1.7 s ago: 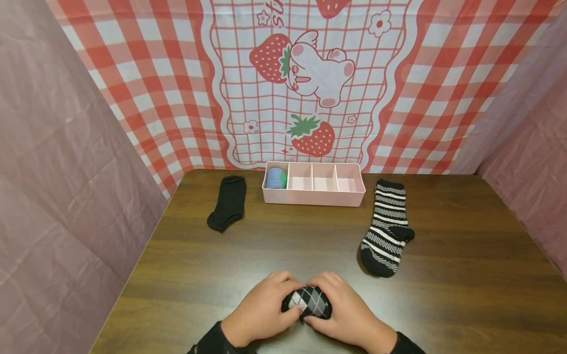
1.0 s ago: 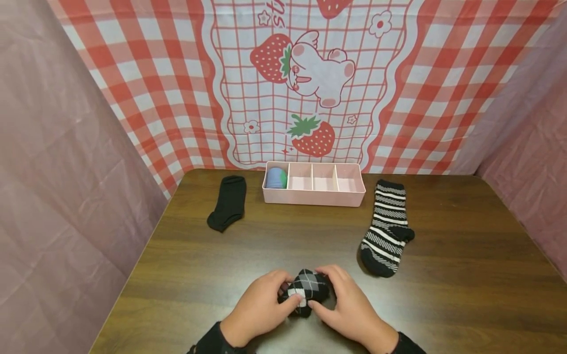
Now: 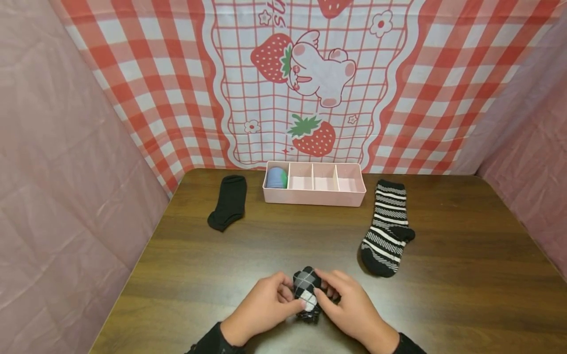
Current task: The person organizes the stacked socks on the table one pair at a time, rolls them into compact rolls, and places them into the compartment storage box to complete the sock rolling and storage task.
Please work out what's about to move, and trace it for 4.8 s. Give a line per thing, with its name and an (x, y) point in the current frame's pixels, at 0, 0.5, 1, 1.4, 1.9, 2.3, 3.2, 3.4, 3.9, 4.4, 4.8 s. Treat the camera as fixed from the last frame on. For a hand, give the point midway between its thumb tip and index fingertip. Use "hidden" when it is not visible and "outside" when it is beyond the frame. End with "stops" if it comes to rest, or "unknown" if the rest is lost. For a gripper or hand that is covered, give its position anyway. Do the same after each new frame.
black and gray argyle socks: (307, 293) (312, 292) (314, 293) (311, 289) (314, 290) (314, 290) (313, 290) (313, 290) (314, 290) (313, 289) (317, 256)
left hand: (305, 293) (312, 294) (311, 295) (311, 293) (297, 271) (276, 208) (276, 170) stops
right hand: (318, 281) (320, 281) (317, 290) (314, 291) (317, 286) (318, 285) (317, 284) (316, 283) (316, 285) (316, 283) (320, 252)

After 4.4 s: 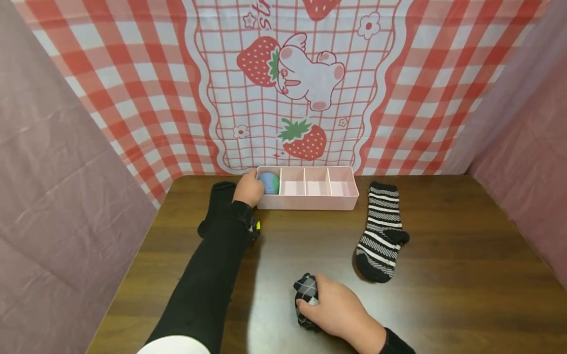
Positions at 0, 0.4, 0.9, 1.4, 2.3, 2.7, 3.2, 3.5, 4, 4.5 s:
black and gray argyle socks: (307, 298) (309, 264) (307, 197) (297, 172) hidden hidden (289, 181) (288, 181) (292, 185) (292, 185)
left hand: (263, 174) (262, 174) (262, 174) (262, 174) (262, 175) (263, 175) (263, 175) (263, 175) (253, 172) (227, 204)
right hand: (309, 291) (313, 260) (313, 199) (301, 180) (292, 188) (294, 188) (294, 188) (293, 186) (256, 205) (218, 253)

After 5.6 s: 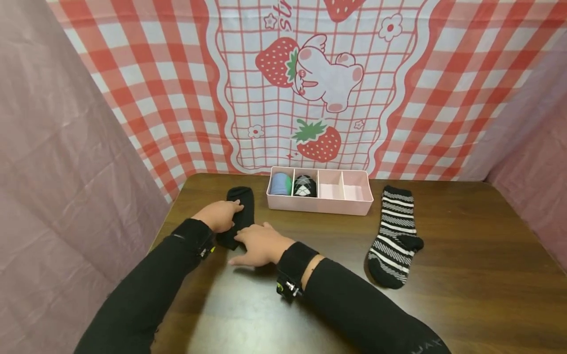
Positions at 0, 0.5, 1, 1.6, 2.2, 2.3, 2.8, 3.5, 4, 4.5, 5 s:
black ankle socks: (238, 216) (252, 234) (281, 256) (300, 265) (302, 268) (302, 269) (302, 269) (303, 267) (301, 268) (304, 269) (306, 269)
left hand: (245, 215) (259, 231) (286, 252) (304, 262) (311, 290) (312, 297) (305, 303) (303, 296) (306, 294) (306, 291) (306, 289)
right hand: (237, 250) (256, 270) (287, 300) (306, 308) (308, 309) (308, 307) (309, 304) (310, 304) (313, 302) (314, 301) (314, 294)

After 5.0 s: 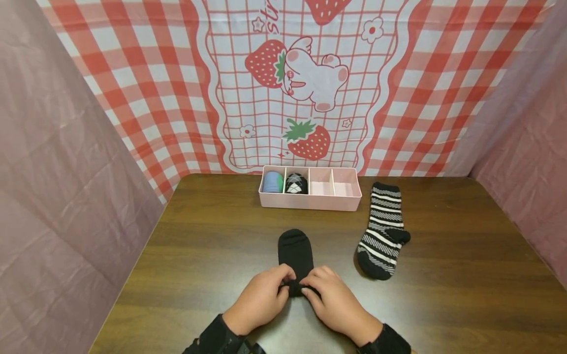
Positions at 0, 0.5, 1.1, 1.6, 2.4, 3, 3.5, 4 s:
left hand: (297, 282) (303, 282) (308, 289) (303, 293) (301, 285) (301, 288) stops

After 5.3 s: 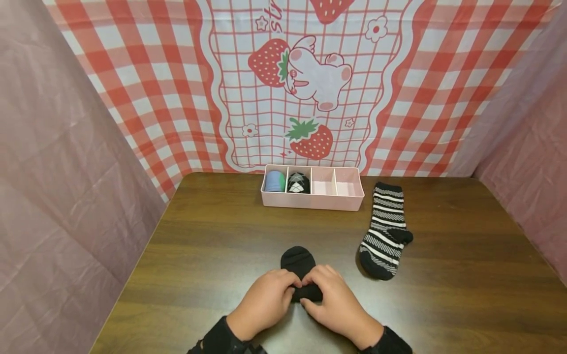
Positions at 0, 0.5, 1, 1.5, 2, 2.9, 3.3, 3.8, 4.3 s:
black ankle socks: (300, 274) (300, 278) (301, 278) (302, 280) (301, 281) (303, 287) stops

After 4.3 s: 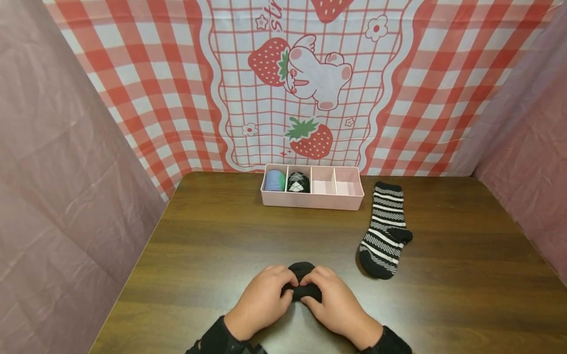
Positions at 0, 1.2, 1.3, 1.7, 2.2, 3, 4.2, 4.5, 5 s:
right hand: (306, 291) (305, 291) (305, 291) (303, 293) (303, 291) (308, 284) (303, 288) (305, 280) (311, 278)

